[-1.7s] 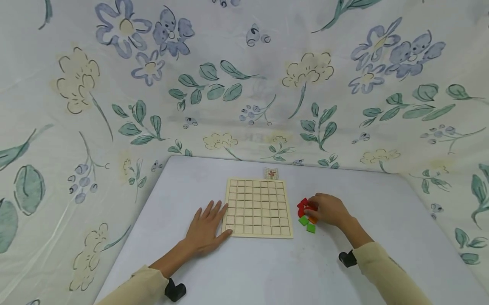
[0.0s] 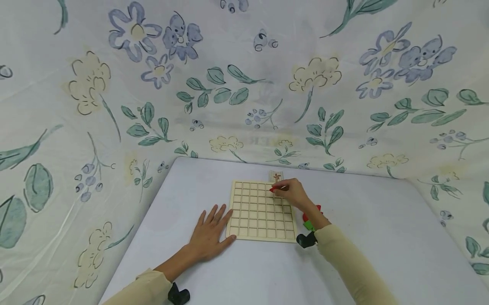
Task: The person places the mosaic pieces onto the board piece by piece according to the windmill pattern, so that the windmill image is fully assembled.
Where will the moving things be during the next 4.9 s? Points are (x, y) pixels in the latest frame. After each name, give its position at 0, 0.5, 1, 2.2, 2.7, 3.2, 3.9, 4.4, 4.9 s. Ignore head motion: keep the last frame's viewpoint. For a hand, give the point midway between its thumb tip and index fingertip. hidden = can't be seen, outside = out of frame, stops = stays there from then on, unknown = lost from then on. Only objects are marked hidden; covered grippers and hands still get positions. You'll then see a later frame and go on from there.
red quarter-circle mosaic piece: (273, 190) (265, 191) (263, 193) stops
right hand: (268, 189) (262, 189) (261, 192) (256, 192) (254, 195) (254, 194) (255, 194) (257, 196) (275, 197)

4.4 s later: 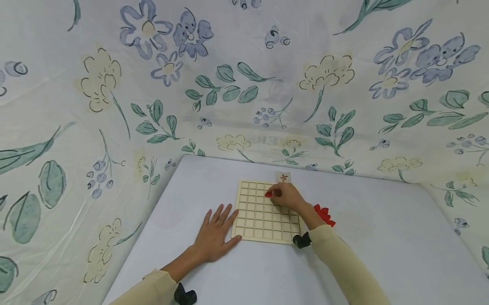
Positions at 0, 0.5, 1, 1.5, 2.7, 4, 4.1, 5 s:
red quarter-circle mosaic piece: (325, 211) (325, 210) (325, 210) (325, 209) (319, 196) (279, 194) (275, 195) (269, 198)
right hand: (264, 196) (283, 197) (308, 203) (318, 209) (312, 197) (273, 195) (271, 196) (265, 199)

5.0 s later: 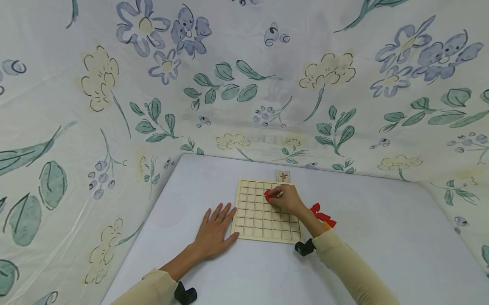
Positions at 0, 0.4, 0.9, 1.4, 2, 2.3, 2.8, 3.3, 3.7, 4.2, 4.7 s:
right hand: (264, 198) (264, 200) (263, 200) (265, 199) (278, 199) (287, 200) (300, 203) (311, 205) (311, 207) (306, 211) (303, 211)

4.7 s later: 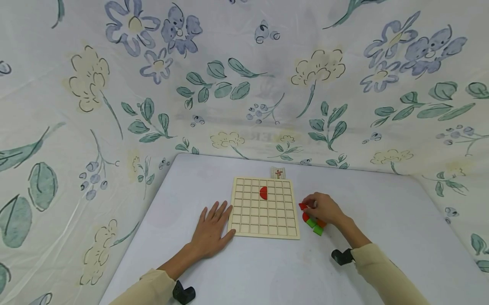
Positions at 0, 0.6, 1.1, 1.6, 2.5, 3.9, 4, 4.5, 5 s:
red quarter-circle mosaic piece: (303, 206) (301, 203) (293, 195) (286, 193) (275, 196) stops
right hand: (298, 207) (295, 205) (288, 197) (281, 193) (271, 194) (266, 198) (267, 198) (272, 198) (282, 201)

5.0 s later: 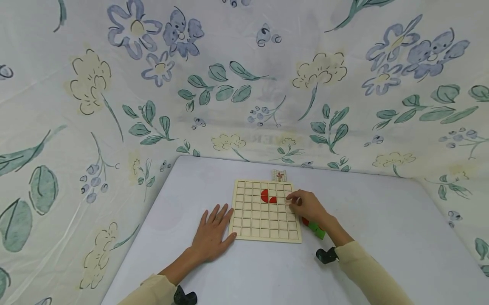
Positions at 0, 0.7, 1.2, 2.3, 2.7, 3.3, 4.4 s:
red quarter-circle mosaic piece: (308, 202) (308, 202) (309, 202) (309, 199) (303, 198) (289, 196) (280, 199)
right hand: (284, 204) (303, 204) (303, 204) (300, 202) (296, 199) (283, 197) (274, 199)

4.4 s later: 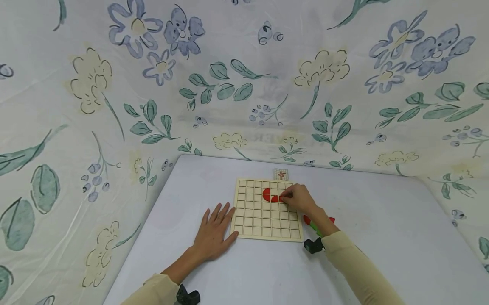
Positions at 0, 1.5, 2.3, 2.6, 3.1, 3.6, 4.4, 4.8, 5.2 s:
red quarter-circle mosaic piece: hidden hidden (317, 213) (317, 212) (318, 208) (315, 203) (299, 195) (291, 200) (280, 200)
right hand: (276, 198) (295, 202) (311, 212) (311, 214) (310, 210) (305, 206) (292, 198) (284, 200) (275, 202)

